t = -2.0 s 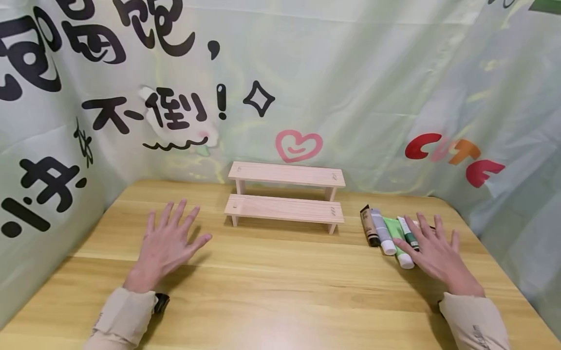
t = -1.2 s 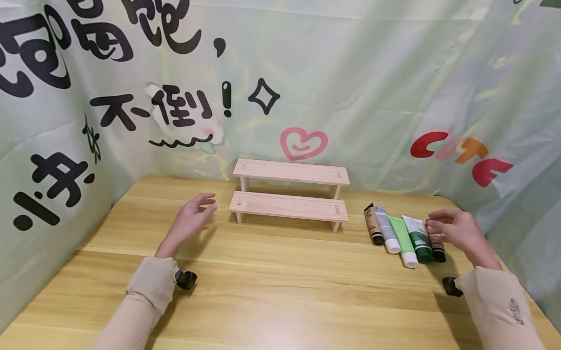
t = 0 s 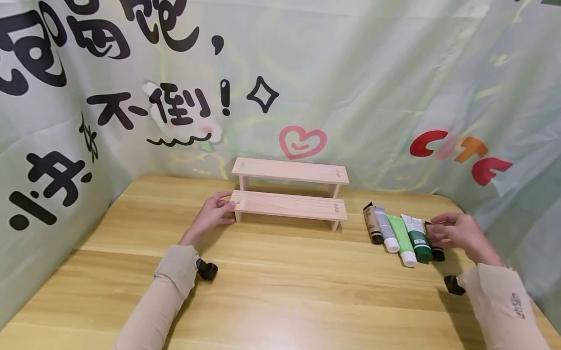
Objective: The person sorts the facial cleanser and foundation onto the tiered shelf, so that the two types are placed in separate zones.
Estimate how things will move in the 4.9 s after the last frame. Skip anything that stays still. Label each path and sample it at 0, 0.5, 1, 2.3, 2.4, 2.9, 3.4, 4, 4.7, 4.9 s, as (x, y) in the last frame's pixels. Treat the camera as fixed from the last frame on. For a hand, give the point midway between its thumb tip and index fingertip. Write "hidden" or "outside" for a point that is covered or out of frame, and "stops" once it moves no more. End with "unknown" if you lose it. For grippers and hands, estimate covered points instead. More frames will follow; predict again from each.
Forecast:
white and dark green cleanser tube: (417, 238) (417, 238) (416, 236) (414, 222) (413, 218) (396, 197) (382, 185) (364, 175) (331, 157) (320, 153)
right hand: (439, 226) (432, 229) (430, 231) (426, 212) (425, 208) (407, 186) (393, 173) (374, 163) (342, 148) (331, 144)

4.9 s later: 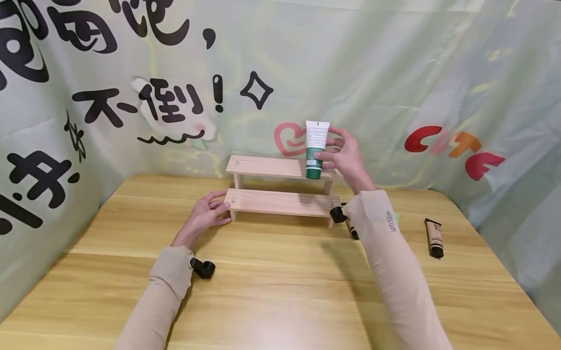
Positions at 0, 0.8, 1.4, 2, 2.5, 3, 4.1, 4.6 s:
white and dark green cleanser tube: (316, 150) (274, 141) (263, 143) stops
right hand: (327, 141) (284, 134) (271, 137) (287, 142) (326, 147) (357, 157) (403, 198) (408, 216)

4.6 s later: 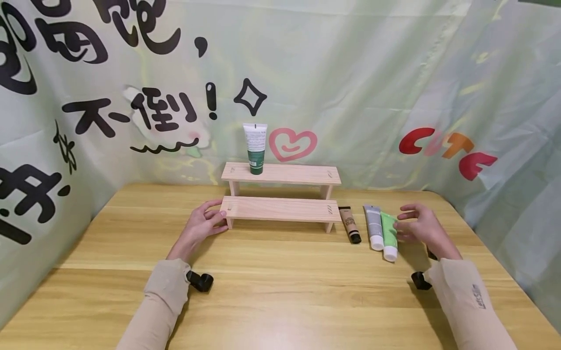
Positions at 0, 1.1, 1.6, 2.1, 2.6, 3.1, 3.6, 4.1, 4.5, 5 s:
light green cleanser tube: (389, 236) (389, 236) (385, 218) (364, 191) (341, 169) (320, 152) (301, 148) (293, 148) stops
right hand: (404, 217) (401, 225) (396, 207) (375, 181) (353, 161) (331, 147) (310, 142) (300, 144) (305, 145) (337, 154)

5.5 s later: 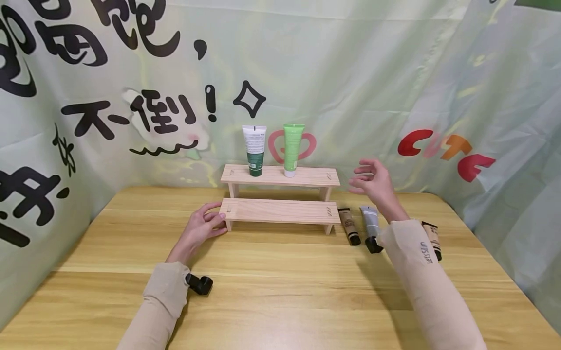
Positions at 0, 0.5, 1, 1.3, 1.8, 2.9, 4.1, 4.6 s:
gray-purple cleanser tube: (371, 225) (371, 225) (371, 225) (371, 225) (370, 227) (363, 194) (330, 153) (322, 152)
right hand: (360, 171) (377, 186) (384, 200) (386, 207) (380, 217) (371, 184) (342, 146) (332, 148)

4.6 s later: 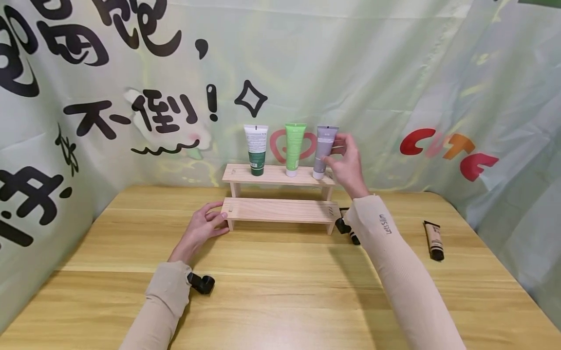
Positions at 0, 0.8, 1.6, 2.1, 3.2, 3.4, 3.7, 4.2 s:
beige foundation tube with black cap: (352, 233) (352, 233) (352, 233) (349, 226) (346, 191) (336, 187) (320, 185) (291, 185)
right hand: (333, 147) (361, 180) (360, 210) (354, 217) (355, 183) (347, 180) (328, 179) (300, 181)

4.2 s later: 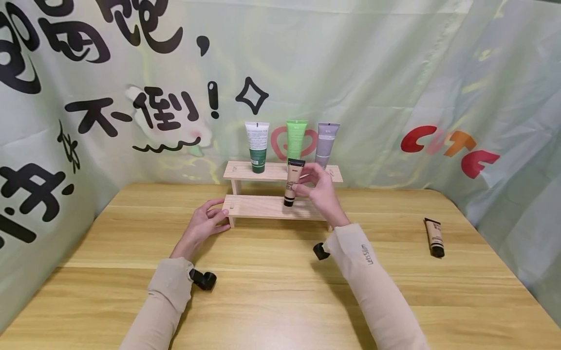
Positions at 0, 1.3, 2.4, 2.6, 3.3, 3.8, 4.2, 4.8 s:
beige foundation tube with black cap: (292, 183) (262, 190) stops
beige foundation tube with black cap: (435, 237) (435, 237) (435, 237) (435, 237) (414, 230) (401, 225) (380, 216) (365, 206)
right hand: (301, 179) (293, 188) (416, 203) (439, 213) unknown

